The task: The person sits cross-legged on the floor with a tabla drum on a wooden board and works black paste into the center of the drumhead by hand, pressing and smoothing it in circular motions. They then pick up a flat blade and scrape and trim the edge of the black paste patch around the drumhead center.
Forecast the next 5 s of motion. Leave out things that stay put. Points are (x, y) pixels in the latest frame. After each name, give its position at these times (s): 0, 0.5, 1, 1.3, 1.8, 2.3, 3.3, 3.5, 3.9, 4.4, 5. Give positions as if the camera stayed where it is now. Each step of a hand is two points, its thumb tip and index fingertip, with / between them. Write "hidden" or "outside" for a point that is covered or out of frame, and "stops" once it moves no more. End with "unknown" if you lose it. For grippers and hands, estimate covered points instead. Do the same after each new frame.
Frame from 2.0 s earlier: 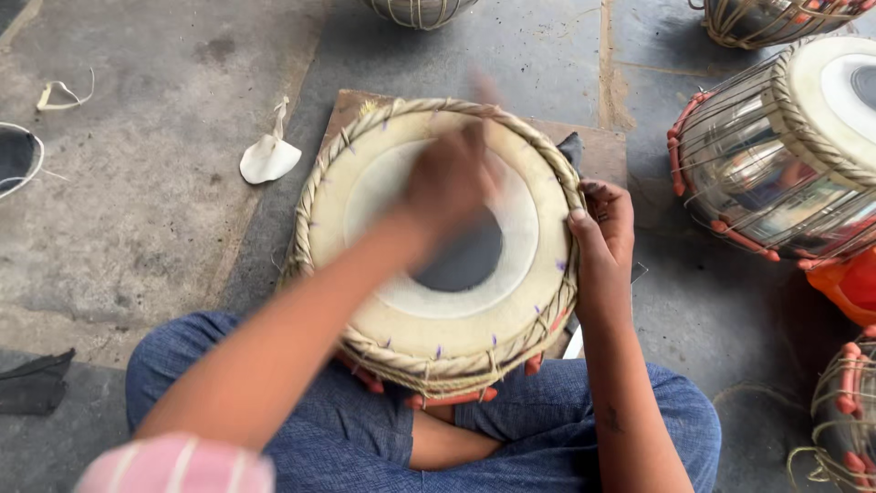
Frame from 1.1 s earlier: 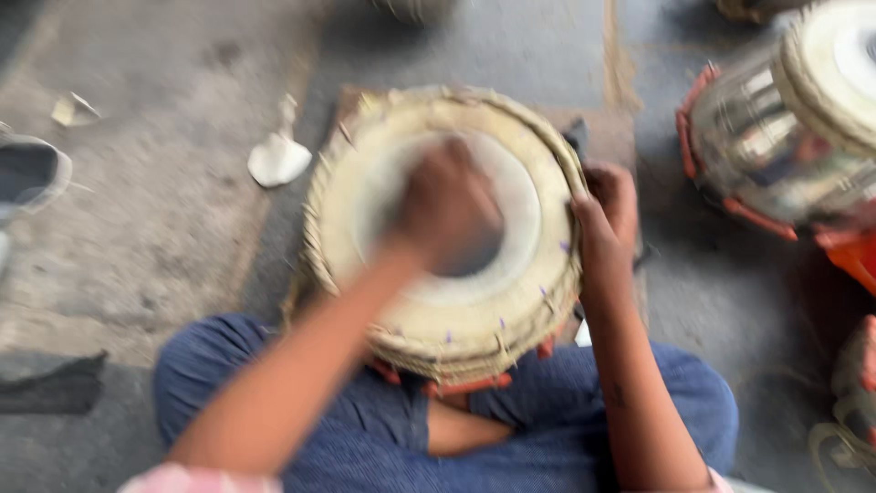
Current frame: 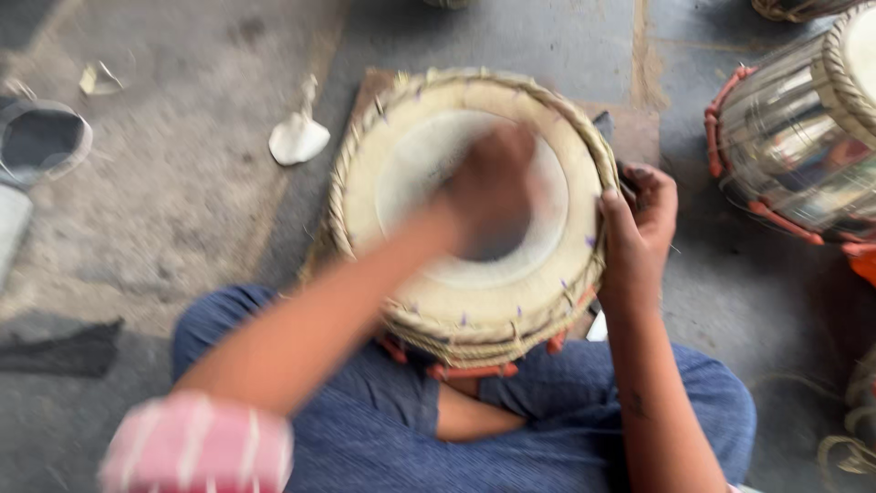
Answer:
smooth black polishing stone: hidden hidden hidden hidden hidden (456, 96) hidden hidden (512, 382) hidden hidden
left hand: (524, 111)/(522, 77) (498, 137)/(488, 119) (479, 144)/(457, 136) (459, 120)/(436, 117) (541, 237)/(521, 217) (487, 105)/(463, 95) (490, 124)/(469, 104) (535, 241)/(521, 215) (539, 257)/(529, 228) (479, 59)/(450, 42) (493, 117)/(467, 94)
right hand: (611, 192)/(630, 170) (617, 194)/(651, 168) (626, 207)/(629, 162) (622, 207)/(624, 158) (617, 222)/(632, 154) (611, 223)/(626, 157) (610, 194)/(644, 118) (617, 197)/(627, 129) (616, 197)/(619, 140) stops

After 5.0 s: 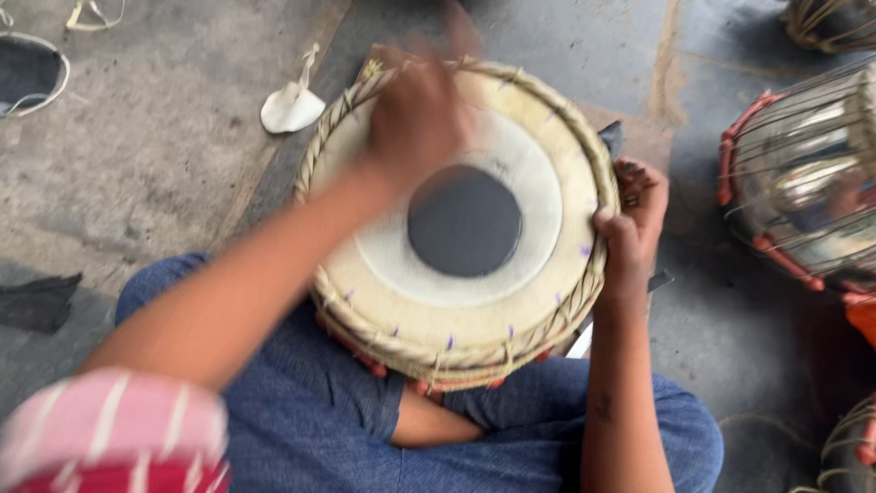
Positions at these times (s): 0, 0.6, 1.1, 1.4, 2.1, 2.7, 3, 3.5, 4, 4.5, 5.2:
tabla drum with cream head, braided rim and black center patch: (457, 216) (465, 217) (452, 223) (483, 243) (474, 264) (473, 266) (470, 272) (479, 271) (475, 271) (479, 267) (476, 262)
smooth black polishing stone: hidden (526, 339) (476, 347) (438, 354) (371, 365) (385, 352) (416, 295) (485, 170) (384, 340) (578, 135) (608, 179)
left hand: (493, 125)/(468, 98) (558, 301)/(543, 261) (463, 275)/(460, 159) (374, 178)/(388, 125) (343, 204)/(361, 170) (341, 210)/(352, 170) (338, 212)/(355, 180) (344, 215)/(357, 181) (341, 222)/(355, 185) (347, 213)/(351, 172) (362, 213)/(353, 169)
right hand: (609, 218)/(625, 164) (615, 229)/(638, 167) (481, 293)/(492, 254) (523, 169)/(560, 179) (345, 339)/(388, 309) (355, 349)/(397, 304) (376, 305)/(418, 264) (410, 217)/(453, 183) (351, 346)/(389, 278) (471, 195)/(526, 157) (435, 306)/(474, 255)

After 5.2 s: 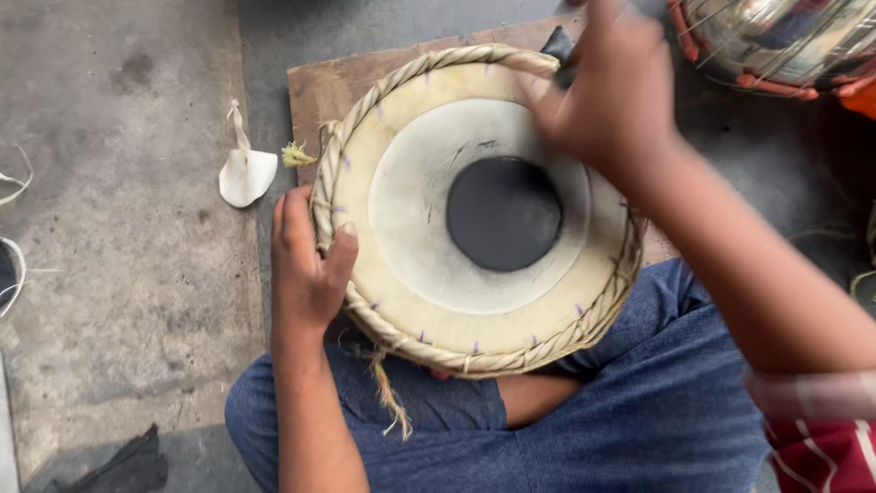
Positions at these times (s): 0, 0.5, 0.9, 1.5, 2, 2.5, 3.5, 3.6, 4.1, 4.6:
tabla drum with cream head, braided rim and black center patch: (478, 210) (485, 211) (486, 214) (483, 214) (489, 203) (489, 210) (464, 205) (464, 205) (458, 203) (462, 210)
smooth black polishing stone: (572, 71) (583, 73) (591, 74) (483, 331) (536, 39) (525, 125) (504, 285) hidden hidden hidden
left hand: (353, 222)/(319, 183) (353, 211)/(324, 193) (360, 211)/(327, 170) (340, 206)/(335, 188) (336, 193)/(328, 187) (339, 204)/(330, 195) (535, 293)/(519, 261) (524, 269)/(511, 255) (444, 94)/(428, 98) (521, 158)/(506, 161)
right hand: (468, 271)/(478, 206) (471, 296)/(483, 202) (525, 134)/(540, 104) (449, 304)/(461, 240) (465, 107)/(493, 55) (437, 351)/(427, 274) (604, 156)/(632, 105) (630, 95)/(669, 47) (551, 113)/(566, 66) (555, 118)/(566, 79)

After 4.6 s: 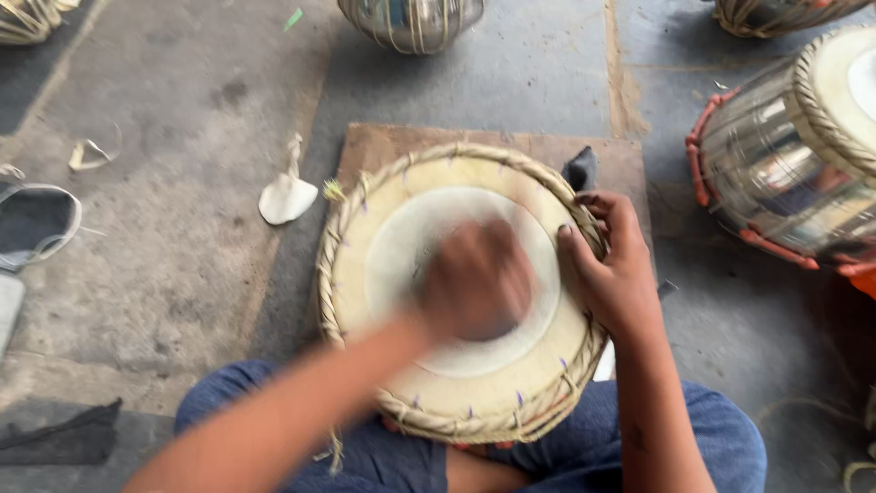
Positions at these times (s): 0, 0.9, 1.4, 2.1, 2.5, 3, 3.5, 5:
tabla drum with cream head, braided rim and black center patch: (463, 288) (460, 287) (455, 283) (457, 279) (459, 280) (455, 273) (452, 271) (457, 282)
left hand: (524, 257)/(511, 256) (520, 251)/(502, 248) (490, 210)/(470, 207) (479, 178)/(457, 171) (529, 262)/(510, 250) (535, 241)/(515, 226) (505, 212)/(482, 195) (543, 314)/(527, 286)
right hand: (568, 231)/(585, 200) (566, 223)/(579, 196) (579, 222)/(584, 186) (580, 220)/(602, 179) (580, 219)/(600, 183) (578, 213)/(606, 177) (579, 211)/(605, 177) (585, 227)/(607, 194)

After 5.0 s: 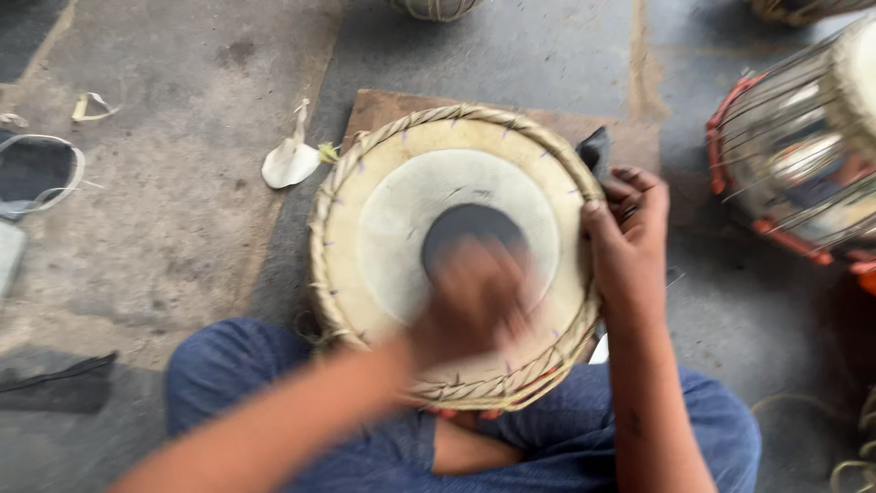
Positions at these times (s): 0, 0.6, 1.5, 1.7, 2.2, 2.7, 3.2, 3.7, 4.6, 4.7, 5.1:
smooth black polishing stone: hidden hidden hidden hidden (564, 332) (568, 316) (520, 190) (522, 177) (525, 154) (393, 383) (400, 312)
left hand: (541, 290)/(526, 259) (602, 319)/(597, 284) (536, 206)/(514, 163) (602, 344)/(573, 266) (539, 248)/(547, 174) (508, 307)/(505, 223) (376, 297)/(361, 233) (353, 311)/(350, 254) (358, 311)/(326, 254) (355, 318)/(325, 262) (357, 321)/(319, 268)
right hand: (591, 208)/(618, 175) (591, 205)/(615, 173) (595, 209)/(628, 170) (618, 205)/(652, 180) (548, 322)/(556, 304) (565, 300)/(566, 283) (489, 204)/(513, 196) (424, 285)/(448, 264) (463, 193)/(493, 169) (379, 381)/(391, 334) (387, 323)/(400, 274)

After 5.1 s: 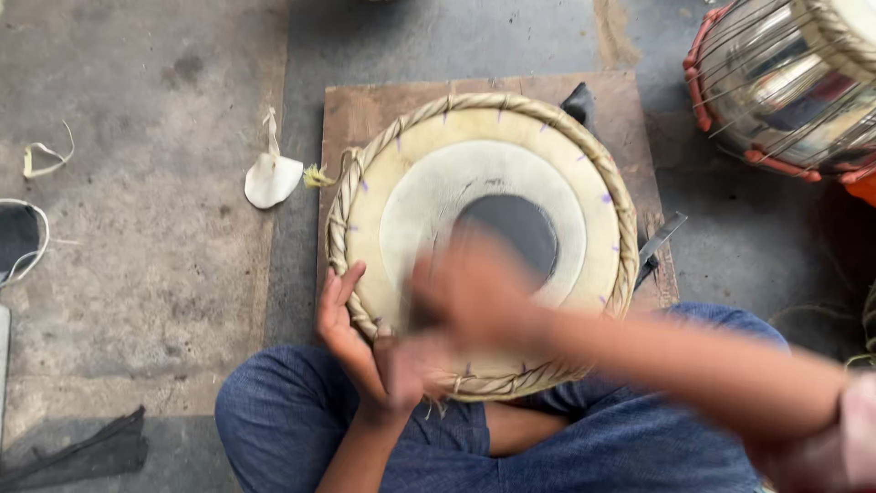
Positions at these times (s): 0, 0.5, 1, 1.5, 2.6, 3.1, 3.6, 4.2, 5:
tabla drum with cream head, braided rim and black center patch: (483, 242) (481, 244) (487, 239) (483, 237) (487, 237) (494, 237) (495, 240) (495, 237) (481, 215)
smooth black polishing stone: (424, 310) (475, 223) (525, 138) (451, 384) (603, 135) (509, 312) (519, 250) (513, 302) (506, 372)
left hand: (382, 327)/(334, 284) (386, 331)/(339, 288) (397, 325)/(345, 284) (393, 327)/(362, 280) (407, 329)/(369, 295) (411, 340)/(371, 304) (414, 342)/(372, 309) (403, 340)/(356, 319) (396, 307)/(355, 254)
right hand: (414, 322)/(416, 272) (453, 274)/(463, 216) (472, 212)/(495, 158) (437, 377)/(423, 303) (495, 294)/(518, 239) (494, 307)/(508, 238) (495, 267)/(511, 197) (441, 271)/(451, 186) (471, 386)/(502, 328)

